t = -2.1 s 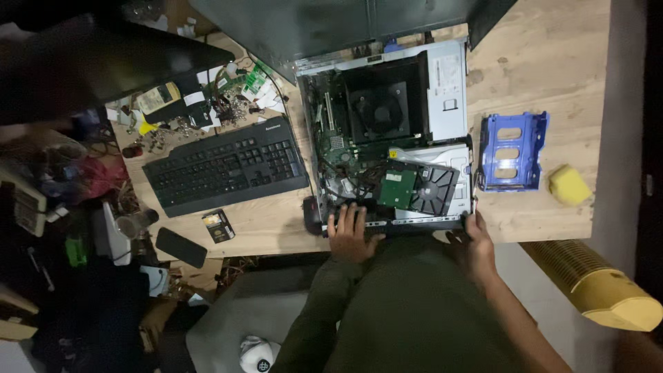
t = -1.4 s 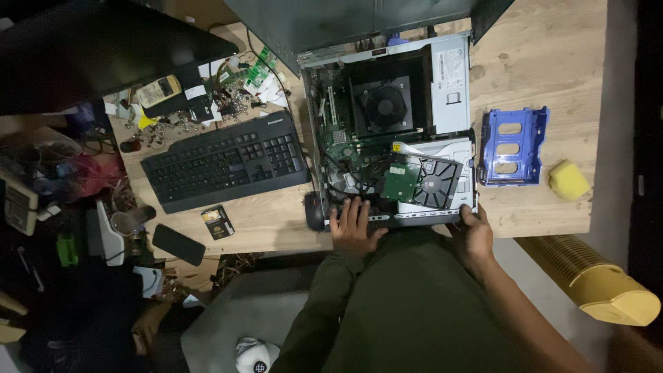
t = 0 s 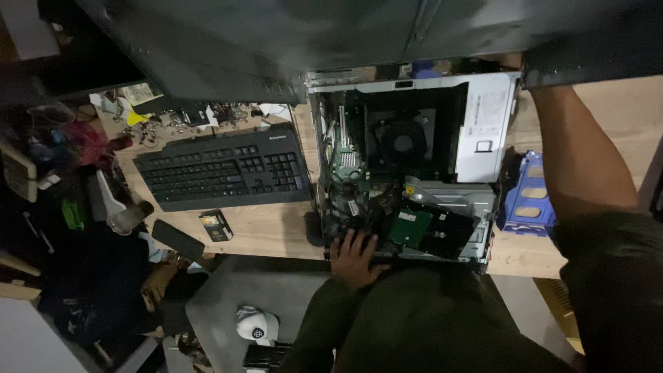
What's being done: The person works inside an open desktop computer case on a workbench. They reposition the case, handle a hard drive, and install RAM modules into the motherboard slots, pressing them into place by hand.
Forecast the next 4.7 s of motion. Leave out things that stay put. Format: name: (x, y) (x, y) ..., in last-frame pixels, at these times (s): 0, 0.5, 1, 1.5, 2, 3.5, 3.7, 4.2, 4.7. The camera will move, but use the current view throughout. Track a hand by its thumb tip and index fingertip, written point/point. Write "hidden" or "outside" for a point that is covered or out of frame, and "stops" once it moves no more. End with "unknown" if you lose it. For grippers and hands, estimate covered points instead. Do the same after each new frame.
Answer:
left hand: (387, 268)/(374, 238) (369, 250)/(354, 227) (362, 177)/(350, 166) (370, 177)/(355, 164) (371, 178)/(355, 170) (388, 176)/(360, 165) (396, 178)/(369, 183) (403, 182)/(386, 202) (403, 178)/(388, 185)
right hand: outside outside (485, 182)/(443, 175) (461, 197)/(441, 184) (455, 195)/(438, 183) (451, 161)/(426, 153) (437, 158)/(417, 144) (433, 170)/(426, 148) (432, 161)/(424, 157)

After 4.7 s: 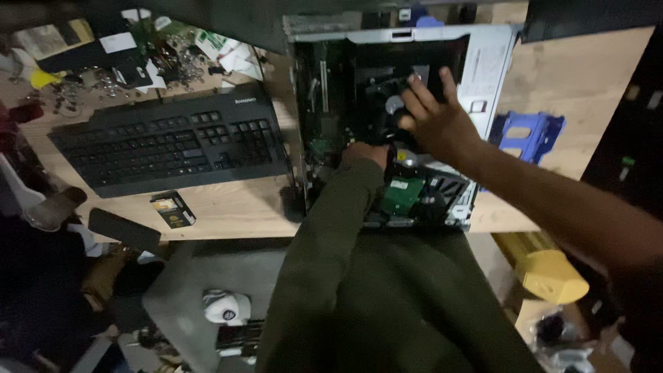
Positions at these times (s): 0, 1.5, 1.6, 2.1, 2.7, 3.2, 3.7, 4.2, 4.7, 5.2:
left hand: (387, 144)/(369, 152) (357, 125)/(342, 137) (358, 128)/(346, 134) (363, 124)/(348, 139) (374, 130)/(359, 146) (360, 200)/(349, 206) (364, 218)/(353, 198) (367, 209)/(357, 183) (364, 208)/(361, 181) (365, 211)/(364, 186)
right hand: (420, 124)/(412, 120) (393, 143)/(418, 95) (400, 150)/(420, 102) (431, 149)/(423, 143) (439, 150)/(448, 146) (518, 84)/(516, 85) (492, 100)/(492, 86) (493, 102)/(499, 87) stops

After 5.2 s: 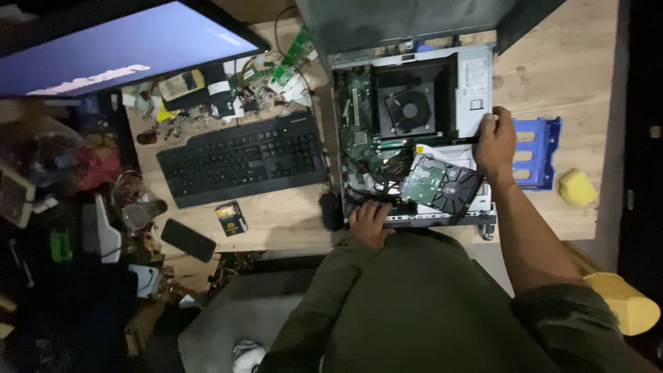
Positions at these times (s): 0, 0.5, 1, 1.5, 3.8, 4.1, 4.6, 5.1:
left hand: (392, 231)/(390, 205) (313, 182)/(312, 175) (282, 220)/(286, 211) (256, 202)/(255, 193) (328, 185)/(327, 182) (336, 189)/(324, 182) (362, 193)/(343, 186) (370, 193)/(347, 182)
right hand: (490, 112)/(491, 107) (497, 131)/(508, 116) (411, 266)/(411, 255) (389, 247)/(389, 238) outside outside outside (525, 82)/(520, 78)

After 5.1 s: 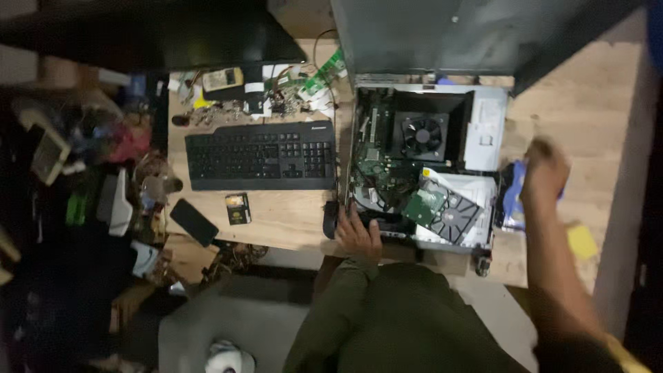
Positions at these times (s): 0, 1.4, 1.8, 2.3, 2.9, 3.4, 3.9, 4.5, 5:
left hand: (371, 220)/(352, 205) (293, 222)/(296, 209) (303, 232)/(300, 235) (304, 235)/(295, 242) (351, 224)/(348, 215) (346, 225)/(337, 214) (376, 184)/(372, 182) (389, 182)/(367, 186) (407, 207)/(384, 197)
right hand: (533, 143)/(529, 139) (506, 230)/(498, 205) (504, 231)/(496, 210) (506, 248)/(499, 226) (546, 142)/(544, 133) (501, 57)/(493, 61) (485, 59)/(479, 62) (484, 62)/(478, 63) (483, 66)/(478, 65)

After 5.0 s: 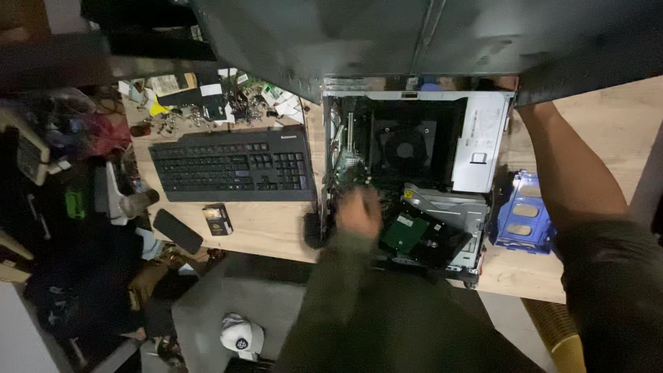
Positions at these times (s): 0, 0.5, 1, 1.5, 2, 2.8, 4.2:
left hand: (397, 208)/(372, 194) (421, 259)/(397, 249) (412, 269)/(398, 241) (362, 231)/(356, 216) stops
right hand: (492, 36)/(486, 34) (497, 30)/(493, 26) (541, 187)/(536, 183) (492, 254)/(495, 249) (496, 260)/(490, 254) (497, 259)/(491, 250) (493, 262)/(489, 248)

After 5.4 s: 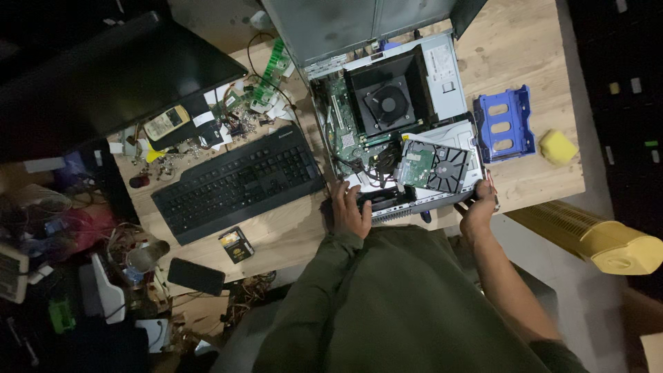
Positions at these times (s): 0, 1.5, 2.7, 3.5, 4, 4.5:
left hand: (367, 200)/(358, 186) (360, 212)/(349, 195) (367, 168)/(353, 177) (359, 167)/(354, 178) (359, 165)/(353, 162) (364, 157)/(359, 157)
right hand: (488, 178)/(479, 177) (412, 13)/(408, 16) (414, 19)/(410, 21) (412, 18)/(407, 21) (411, 20)/(406, 22) (410, 12)/(405, 15)

